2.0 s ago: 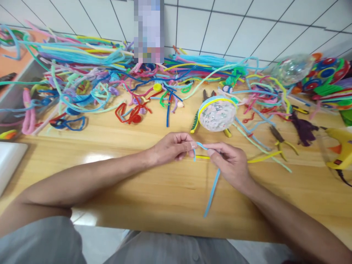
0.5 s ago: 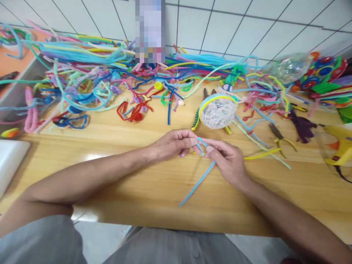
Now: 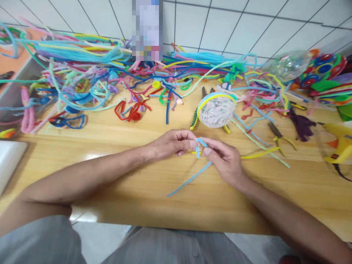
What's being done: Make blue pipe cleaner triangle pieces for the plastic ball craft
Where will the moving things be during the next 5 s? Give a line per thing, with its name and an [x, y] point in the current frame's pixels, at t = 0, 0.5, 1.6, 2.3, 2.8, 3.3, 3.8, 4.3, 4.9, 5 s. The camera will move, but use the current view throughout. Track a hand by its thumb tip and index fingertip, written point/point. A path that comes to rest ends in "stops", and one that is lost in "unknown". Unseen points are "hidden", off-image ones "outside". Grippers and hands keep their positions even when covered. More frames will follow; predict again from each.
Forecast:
light blue pipe cleaner: [210, 164] [210, 169] [210, 171] [209, 170] [210, 172] stops
left hand: [203, 144]/[196, 147] [204, 146]/[197, 150] [203, 144]/[197, 145] [203, 145]/[197, 146] [202, 150]/[197, 152] [203, 148]/[199, 147] [202, 153]/[196, 152] [203, 154]/[199, 151] [201, 141]/[194, 146] [201, 145]/[195, 147]
right hand: [204, 149]/[197, 139] [205, 151]/[194, 143] [204, 151]/[196, 139] [200, 153]/[196, 143] [198, 157]/[201, 160] [201, 154]/[204, 156] stops

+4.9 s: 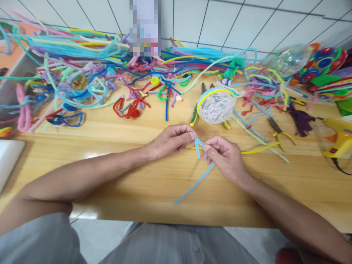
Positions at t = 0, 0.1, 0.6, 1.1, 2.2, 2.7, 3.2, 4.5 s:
left hand: [201, 137]/[194, 142] [202, 141]/[195, 143] [200, 135]/[194, 142] [203, 145]/[194, 147] [201, 141]/[194, 145] [202, 151]/[194, 154] [200, 153]/[195, 152] [199, 153]/[196, 155]
right hand: [201, 146]/[203, 150] [201, 147]/[203, 151] [199, 148]/[201, 153] [202, 148]/[202, 152] [202, 148]/[203, 152] [202, 148]/[202, 152] [201, 148]/[202, 152] [202, 147]/[197, 137]

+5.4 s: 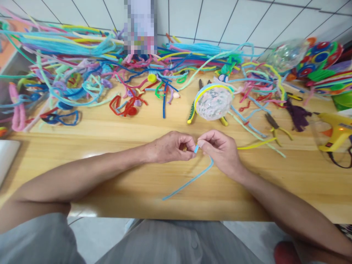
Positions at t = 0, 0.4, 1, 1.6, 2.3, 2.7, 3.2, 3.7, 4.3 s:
light blue pipe cleaner: [211, 163] [208, 155] [215, 158] [210, 133] [204, 136] [199, 139] [195, 145] [197, 139] [199, 135]
left hand: [197, 157]/[193, 155] [198, 143]/[191, 143] [198, 141]/[196, 140] [194, 136]/[191, 142] [197, 143]/[192, 144] [198, 147]/[193, 146] [192, 146]/[190, 147] [199, 142]/[190, 143] [199, 134]/[191, 137]
right hand: [197, 141]/[199, 143] [199, 140]/[198, 134] [204, 138]/[201, 139] [210, 133]/[208, 132] [203, 140]/[200, 133] [203, 140]/[195, 138] [200, 146]/[196, 148] [201, 143]/[196, 143] [204, 141]/[196, 134]

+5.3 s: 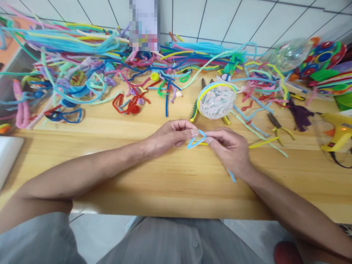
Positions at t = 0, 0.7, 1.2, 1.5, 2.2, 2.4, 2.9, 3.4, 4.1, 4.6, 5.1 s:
light blue pipe cleaner: [204, 136] [205, 136] [202, 141] [203, 139] [205, 138] [205, 138] [205, 138] [211, 136] [205, 139] [205, 142] [206, 146]
left hand: [203, 132]/[196, 136] [204, 134]/[197, 134] [205, 138]/[195, 140] [205, 136]/[196, 138] [201, 145]/[199, 140] [202, 144]/[199, 141] [200, 143]/[201, 130] [198, 135]/[200, 131] [204, 140]/[204, 146] [204, 142]/[204, 139] [200, 142]/[203, 138]
right hand: [206, 138]/[201, 135] [207, 138]/[198, 132] [206, 143]/[196, 137] [206, 141]/[197, 135] [205, 141]/[199, 133] [204, 141]/[199, 135] [204, 140]/[203, 140] [209, 134]/[211, 138] [205, 140]/[208, 141] [208, 138]/[210, 138] [202, 141]/[206, 138]

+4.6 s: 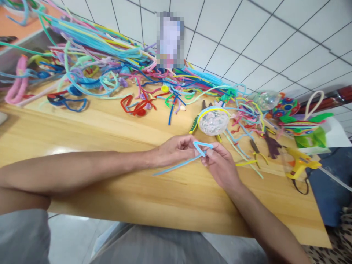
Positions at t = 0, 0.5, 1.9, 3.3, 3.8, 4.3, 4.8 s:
left hand: [203, 153]/[201, 150] [199, 152]/[201, 150] [192, 154]/[195, 156] [190, 147]/[191, 150] [195, 147]/[190, 150] [194, 143]/[189, 148] [196, 144]/[190, 149]
right hand: [206, 149]/[206, 151] [200, 152]/[203, 150] [201, 153]/[200, 158] [198, 154]/[192, 151] [202, 149]/[199, 146] [200, 151]/[197, 145] [199, 150]/[197, 146]

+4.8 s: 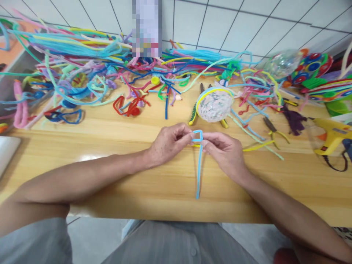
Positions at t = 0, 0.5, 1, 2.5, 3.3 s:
light blue pipe cleaner: [201, 142] [201, 143] [206, 141] [212, 137] [212, 135]
left hand: [196, 135]/[191, 141] [197, 132]/[194, 141] [197, 145]/[203, 133] [206, 144]/[206, 139] [218, 138]/[213, 137]
right hand: [200, 142]/[198, 137] [199, 143]/[198, 137] [206, 141]/[203, 128] [210, 137]/[212, 123] [215, 136]/[213, 128]

